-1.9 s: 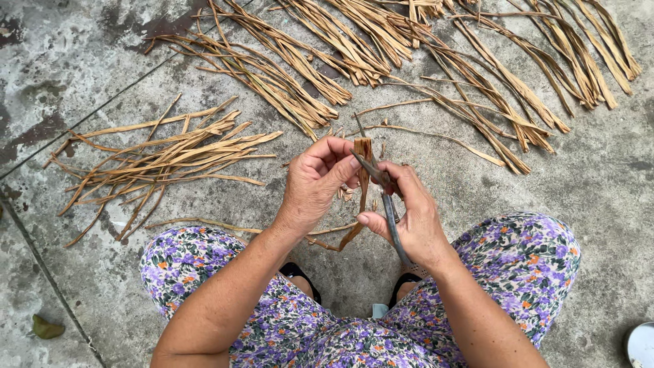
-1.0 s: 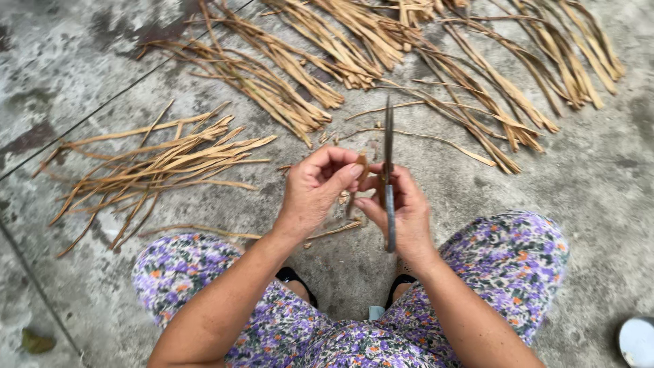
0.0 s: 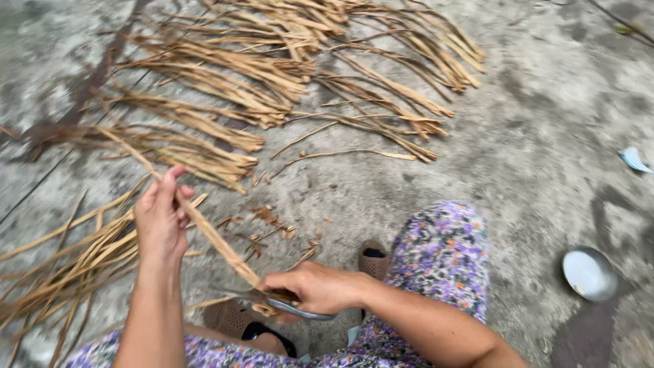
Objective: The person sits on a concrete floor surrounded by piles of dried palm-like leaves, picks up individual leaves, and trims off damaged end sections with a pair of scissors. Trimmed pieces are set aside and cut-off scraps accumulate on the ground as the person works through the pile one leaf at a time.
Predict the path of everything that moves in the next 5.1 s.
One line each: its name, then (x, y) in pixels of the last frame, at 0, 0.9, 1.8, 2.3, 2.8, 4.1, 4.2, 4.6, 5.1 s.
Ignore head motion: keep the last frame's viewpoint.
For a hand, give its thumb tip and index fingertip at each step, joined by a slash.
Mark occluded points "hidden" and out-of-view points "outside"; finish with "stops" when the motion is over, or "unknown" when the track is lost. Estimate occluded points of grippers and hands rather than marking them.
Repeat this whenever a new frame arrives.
metal scissors: (264, 297) (306, 204) (322, 180) (315, 185) (305, 187) (331, 173) (327, 179) (329, 186) (294, 207)
dried leaf strip: (186, 208) (200, 215) (142, 240) outside hidden hidden hidden hidden hidden
dried leaf strip: (204, 304) (204, 304) (204, 304) (204, 304) (204, 304) (261, 275) (261, 268) (263, 284) (252, 278)
left hand: (171, 174)/(183, 170) (205, 198)/(221, 193) (134, 198)/(148, 190) outside (245, 255)/(243, 258) (297, 245)/(293, 236) (302, 234)/(293, 223) (300, 231)/(303, 224) (266, 214)/(268, 206)
right hand: (274, 322)/(261, 303) (298, 243)/(301, 202) (314, 207)/(314, 192) (308, 210)/(308, 197) (296, 210)/(296, 197) (307, 207)/(314, 170) (302, 216)/(306, 177) (302, 223)/(309, 181) (285, 254)/(292, 195)

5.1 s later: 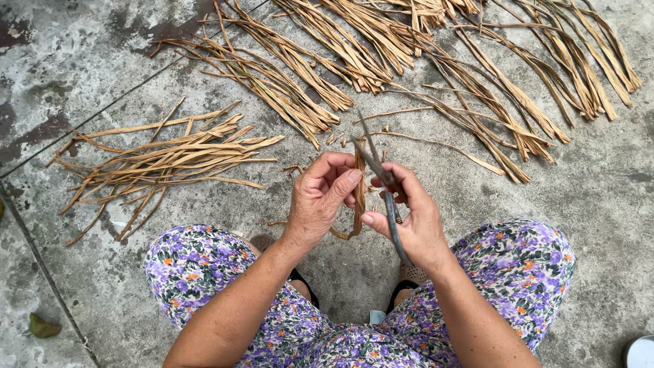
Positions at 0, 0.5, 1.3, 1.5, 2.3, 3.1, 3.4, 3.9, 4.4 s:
metal scissors: (383, 178) (378, 184) (431, 167) (494, 156) (358, 265) (397, 176) (394, 172) (396, 167) (400, 161)
dried leaf strip: (354, 231) (350, 239) (379, 199) (394, 197) (253, 174) (318, 176) (320, 181) (324, 176) (317, 175)
left hand: (356, 175)/(358, 168) (355, 175)/(358, 170) (366, 182)/(374, 188) (377, 198)/(393, 218) (220, 113)/(225, 99) (321, 184)/(328, 173) (327, 184)/(328, 175) (330, 181)/(334, 184) (321, 182)/(325, 181)
right hand: (360, 219)/(384, 165) (356, 224)/(378, 176) (399, 184)/(412, 159) (433, 181)/(447, 154) (361, 274)/(358, 261) (382, 210)/(390, 171) (382, 207)/(387, 181) (380, 193)/(383, 174) (385, 183)/(386, 169)

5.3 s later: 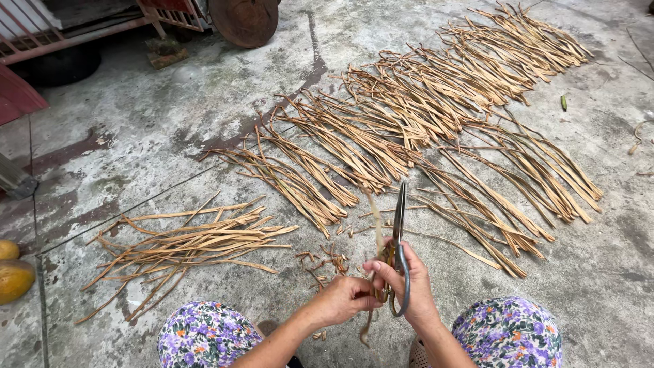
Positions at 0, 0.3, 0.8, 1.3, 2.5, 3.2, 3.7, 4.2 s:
metal scissors: (396, 245) (423, 238) (427, 242) (420, 242) (529, 256) (599, 326) (510, 316) (471, 279)
dried leaf strip: (378, 276) (301, 227) (175, 214) hidden hidden hidden hidden hidden
left hand: (379, 307)/(373, 305) (314, 228)/(319, 224) (151, 229)/(144, 231) (210, 261)/(213, 260) (331, 242)/(342, 251) (316, 259)/(329, 266) (312, 275)/(318, 282) unknown
right hand: (376, 263)/(380, 242) (404, 245)/(409, 228) (408, 251)/(412, 237) (401, 253)/(405, 234) (496, 269)/(497, 247) (553, 337)/(559, 315) (477, 298)/(483, 294) (453, 267)/(457, 267)

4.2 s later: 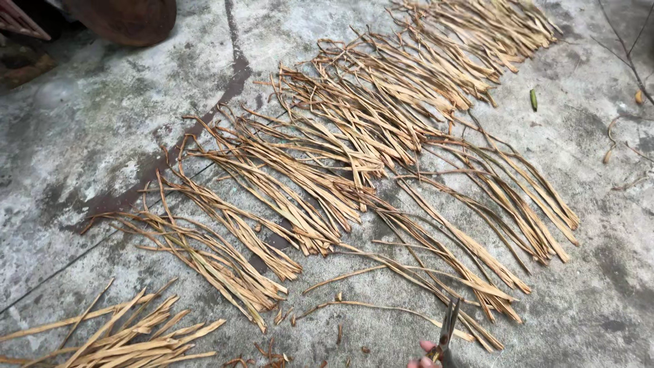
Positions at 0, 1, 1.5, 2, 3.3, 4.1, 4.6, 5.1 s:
metal scissors: (441, 350) outside outside outside outside outside outside outside
bunch of dried leaves: (431, 268) (431, 268) (420, 254) (406, 272) (298, 355) (289, 352) stops
dried leaf strip: hidden hidden hidden hidden hidden (359, 313) outside outside
right hand: (420, 337)/(425, 329) outside unknown

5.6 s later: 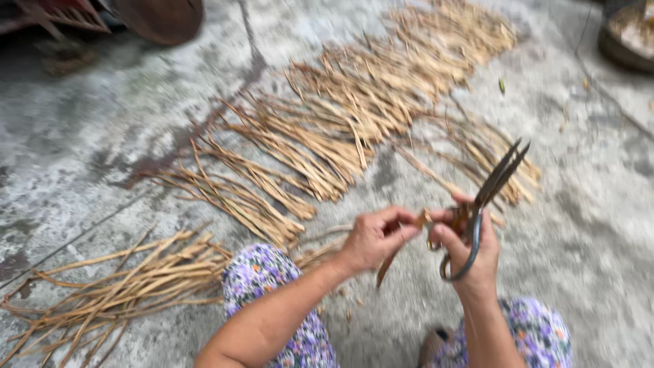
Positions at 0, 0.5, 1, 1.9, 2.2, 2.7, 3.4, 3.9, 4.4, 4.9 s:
metal scissors: (476, 208) (472, 212) (467, 212) (473, 208) (465, 210) (467, 207) (444, 219) (407, 226) (416, 238) (441, 218)
dried leaf strip: (391, 256) (397, 272) (403, 272) (396, 271) (397, 274) (392, 278) (403, 270) (385, 271) (392, 279) (401, 254)
left hand: (417, 234)/(416, 225) (418, 231)/(423, 226) (421, 234)/(420, 228) (415, 230)/(410, 226) (415, 236)/(411, 232) (421, 241)/(413, 233) (402, 223)/(399, 216) (386, 209)/(388, 206) (400, 214)/(403, 211) (413, 241)/(412, 221)
right hand: (438, 227)/(457, 198) (430, 229)/(455, 199) (429, 228)/(449, 201) (430, 228)/(449, 200) (430, 227)/(445, 201) (431, 230)/(444, 201) (413, 238)/(429, 205) (383, 258)/(405, 218) (392, 258)/(408, 230) (414, 233)/(426, 214)

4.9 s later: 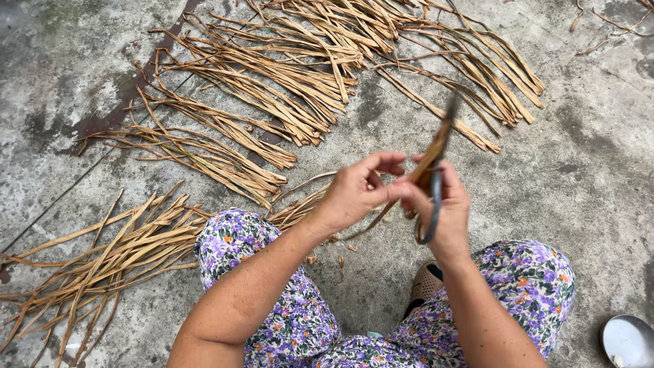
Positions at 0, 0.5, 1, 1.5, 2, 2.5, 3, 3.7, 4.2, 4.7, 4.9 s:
metal scissors: (433, 164) (467, 157) (367, 192) (391, 166) (431, 152) (461, 152) (468, 166) (486, 191) (486, 151) (459, 154) (448, 159)
dried leaf strip: (388, 208) (205, 107) (207, 120) (211, 142) outside hidden hidden hidden hidden hidden hidden
dried leaf strip: hidden hidden hidden hidden hidden hidden hidden (313, 186) (369, 200) (387, 227) (380, 235)
left hand: (402, 192)/(400, 168) (241, 107)/(262, 109) (139, 125)/(152, 114) (147, 140)/(163, 131) (24, 197)/(26, 190) (128, 196)/(109, 180) (306, 184)/(308, 176) (327, 179)/(324, 175) (373, 202)/(371, 199) (378, 245)/(380, 230) (376, 214)/(379, 200)
right hand: (403, 184)/(415, 160) (447, 168)/(445, 151) (369, 200)/(350, 191) (393, 177)/(373, 171) (436, 162)/(415, 164) (457, 177)/(441, 172) (460, 180)/(446, 168) (471, 207)/(463, 199) (443, 170)/(463, 146) (417, 173)/(441, 147) (408, 183)/(428, 153)

